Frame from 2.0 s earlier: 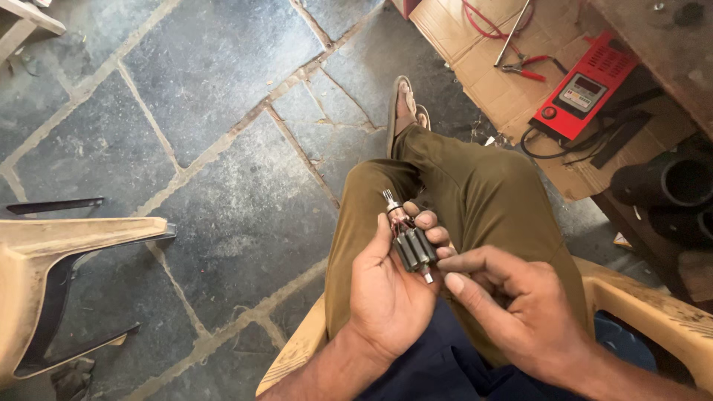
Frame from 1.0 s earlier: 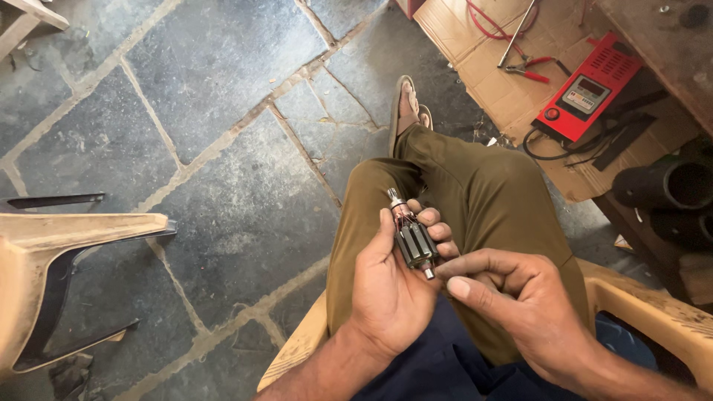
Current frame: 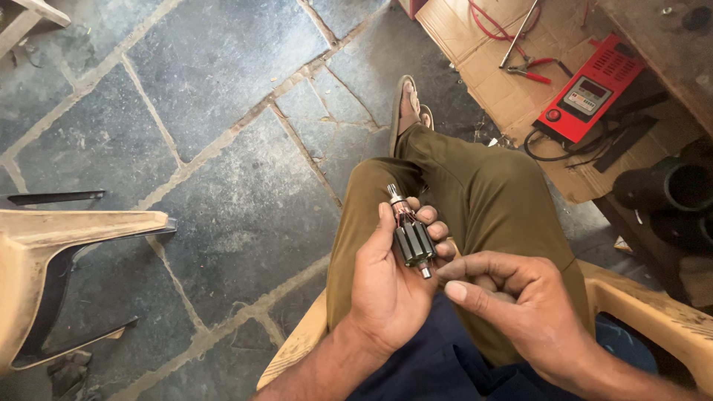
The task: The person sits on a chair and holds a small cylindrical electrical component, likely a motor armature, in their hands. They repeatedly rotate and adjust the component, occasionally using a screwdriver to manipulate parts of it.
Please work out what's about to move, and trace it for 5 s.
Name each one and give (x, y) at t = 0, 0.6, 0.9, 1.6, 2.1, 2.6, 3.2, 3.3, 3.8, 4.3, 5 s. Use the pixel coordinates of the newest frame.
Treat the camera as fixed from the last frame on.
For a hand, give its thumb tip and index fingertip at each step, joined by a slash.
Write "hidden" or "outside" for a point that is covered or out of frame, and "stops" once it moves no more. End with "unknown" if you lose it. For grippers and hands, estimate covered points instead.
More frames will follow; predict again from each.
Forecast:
small motor armature with copper windings: (411, 235) (406, 240) (408, 240) (436, 248) (439, 252) (448, 258) (410, 238) (407, 238) (391, 235) (445, 266) (388, 221)
left hand: (379, 203)/(410, 208) (385, 204)/(413, 212) (384, 204)/(415, 210) (419, 216)/(444, 216) (424, 218)/(449, 224) (437, 225)/(465, 230) (386, 203)/(420, 208) (382, 202)/(417, 206) (360, 200)/(398, 200) (430, 232)/(458, 235) (361, 191)/(385, 190)
right hand: (458, 289)/(445, 275) (450, 301)/(437, 284) (454, 300)/(440, 282) (467, 289)/(456, 270) (476, 290)/(459, 268) (467, 268)/(465, 250) (454, 322)/(449, 305) (469, 286)/(466, 267) (488, 253)/(496, 236) (549, 158)/(545, 151) (469, 260)/(461, 236)

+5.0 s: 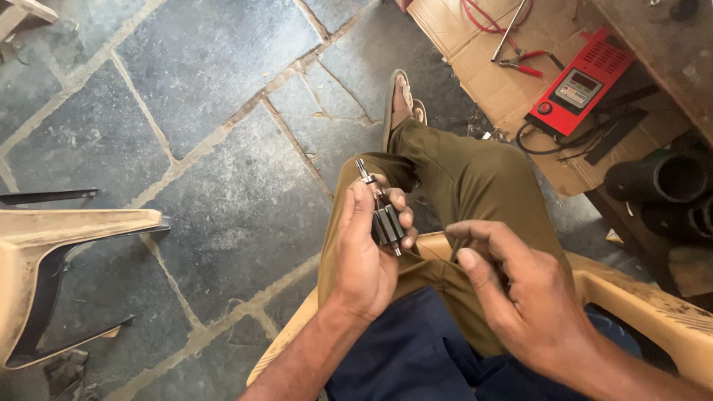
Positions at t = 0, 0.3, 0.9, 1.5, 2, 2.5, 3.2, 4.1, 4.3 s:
small motor armature with copper windings: (383, 215) (384, 216) (394, 226) (399, 230) (399, 233) (410, 232) (430, 238) (440, 246) (440, 248)
left hand: (356, 185)/(381, 184) (357, 185)/(384, 185) (366, 192)/(398, 196) (375, 198)/(402, 208) (377, 201)/(405, 207) (378, 203)/(411, 208) (396, 210)/(431, 202) (413, 225)/(445, 212) (418, 225)/(446, 212)
right hand: (465, 255)/(457, 231) (439, 279)/(430, 244) (450, 297)/(439, 264) (441, 307)/(431, 270) (439, 319)/(419, 273) (442, 311)/(435, 284) (462, 286)/(457, 275) (464, 269)/(462, 251) (463, 272)/(464, 253)

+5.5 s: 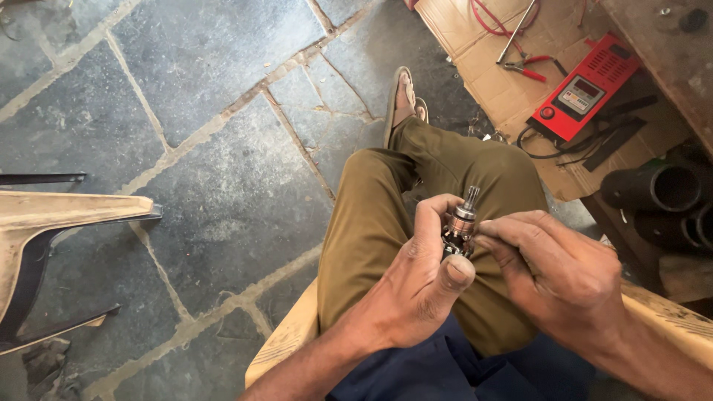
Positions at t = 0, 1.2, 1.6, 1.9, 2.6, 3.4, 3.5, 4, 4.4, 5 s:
small motor armature with copper windings: (458, 237) (453, 250) (451, 254) (458, 256) (440, 211) (418, 207) (418, 209) (410, 206) (409, 200) (403, 189)
left hand: (458, 270)/(459, 204) (449, 224)/(471, 223) (442, 228)/(471, 223) (453, 232)/(474, 233) (434, 183)/(459, 173) (386, 171)/(422, 169) (389, 173)/(426, 171) (379, 170)/(414, 170) (376, 170)/(405, 170) (375, 164)/(401, 163)
right hand: (487, 238)/(491, 222) (486, 240)/(486, 226) (482, 245)/(476, 235) (487, 249)/(490, 234) (469, 196)/(476, 183) (453, 216)/(448, 201) (457, 221)/(450, 204) (451, 230)/(447, 213) (457, 227)/(447, 214) (459, 217)/(445, 211)

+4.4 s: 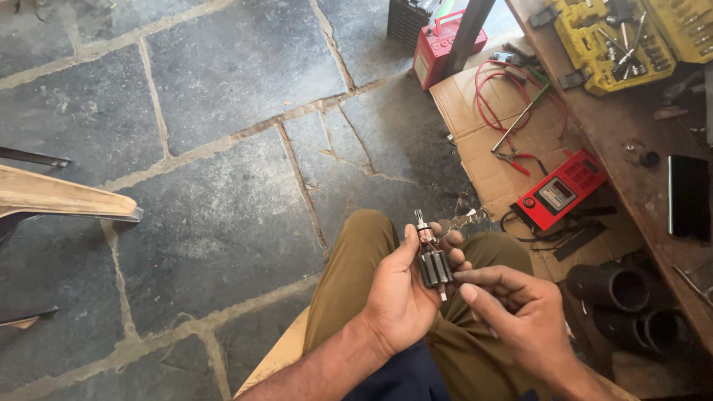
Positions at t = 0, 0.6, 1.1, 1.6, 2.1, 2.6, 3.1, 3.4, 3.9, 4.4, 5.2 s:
small motor armature with copper windings: (432, 260) (426, 248) (428, 248) (429, 246) (434, 243) (456, 255) (458, 262) (462, 262) (470, 269) (475, 270) (464, 271)
left hand: (405, 226)/(434, 232) (403, 220)/(430, 224) (406, 219)/(429, 224) (409, 217)/(430, 217) (423, 227)/(434, 210) (461, 246)/(470, 225) (463, 245)/(476, 246) (458, 245)/(478, 232) (459, 246)/(481, 228) (462, 249)/(487, 230) (469, 262)/(485, 245)
right hand: (468, 293)/(458, 279) (473, 285)/(457, 275) (472, 286)/(455, 274) (469, 286)/(452, 272) (471, 284)/(455, 275) (479, 296)/(475, 276) (494, 289)/(482, 272) (480, 273)/(484, 255) (502, 254)/(513, 245) (504, 251)/(511, 244) (491, 263)/(492, 259)

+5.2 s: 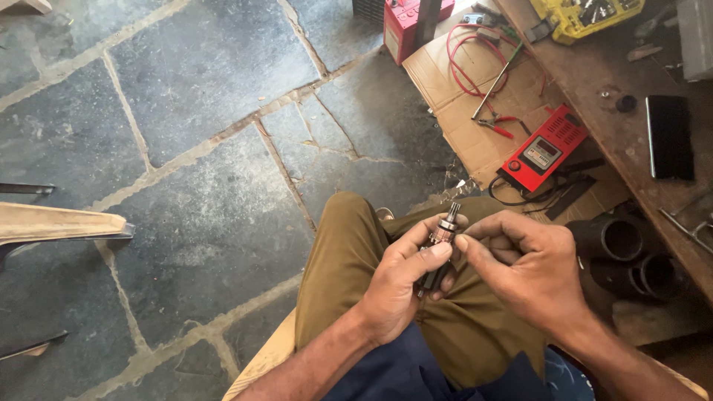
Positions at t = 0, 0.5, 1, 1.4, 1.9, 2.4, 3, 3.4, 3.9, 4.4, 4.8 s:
small motor armature with copper windings: (439, 255) (444, 259) (435, 253) (427, 255) (417, 260) (415, 259) (399, 247) (396, 241) (399, 235) (388, 222) (396, 227)
left hand: (441, 246)/(459, 225) (441, 260)/(466, 229) (435, 258)/(459, 237) (428, 253)/(453, 237) (405, 246)/(435, 238) (403, 244)/(433, 231) (384, 233)/(410, 217) (382, 226)/(402, 214) (386, 221)/(396, 215) (381, 206)/(383, 202) (384, 207)/(390, 206)
right hand: (466, 243)/(466, 238) (468, 243)/(479, 234) (457, 251)/(472, 246) (455, 255)/(463, 248) (450, 254)/(446, 236) (443, 265)/(436, 244) (426, 282)/(428, 268) (425, 278)/(419, 270) (430, 273)/(423, 265) (424, 271)/(410, 262) (432, 286)/(422, 264)

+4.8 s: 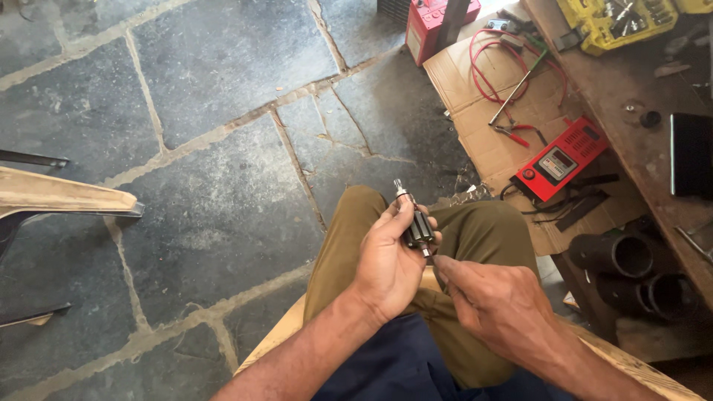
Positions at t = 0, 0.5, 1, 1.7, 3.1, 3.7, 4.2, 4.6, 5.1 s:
small motor armature with copper windings: (416, 223) (433, 232) (448, 260) (448, 260) (467, 251) (467, 250) (444, 240) (429, 235) (412, 227)
left hand: (405, 202)/(410, 201) (440, 218)/(432, 202) (443, 225)/(459, 237) (437, 224)/(458, 241) (466, 241)/(471, 205) (463, 242)/(467, 201) (430, 217)/(465, 205) (419, 209)/(444, 202) (399, 200)/(418, 198)
right hand: (448, 284)/(440, 262) (461, 283)/(450, 262) (467, 253)/(465, 234) (460, 248)/(454, 242) (491, 230)/(489, 221) (489, 235)/(489, 233) (473, 248)/(464, 230) (459, 259)/(455, 245) (445, 272)/(437, 260)

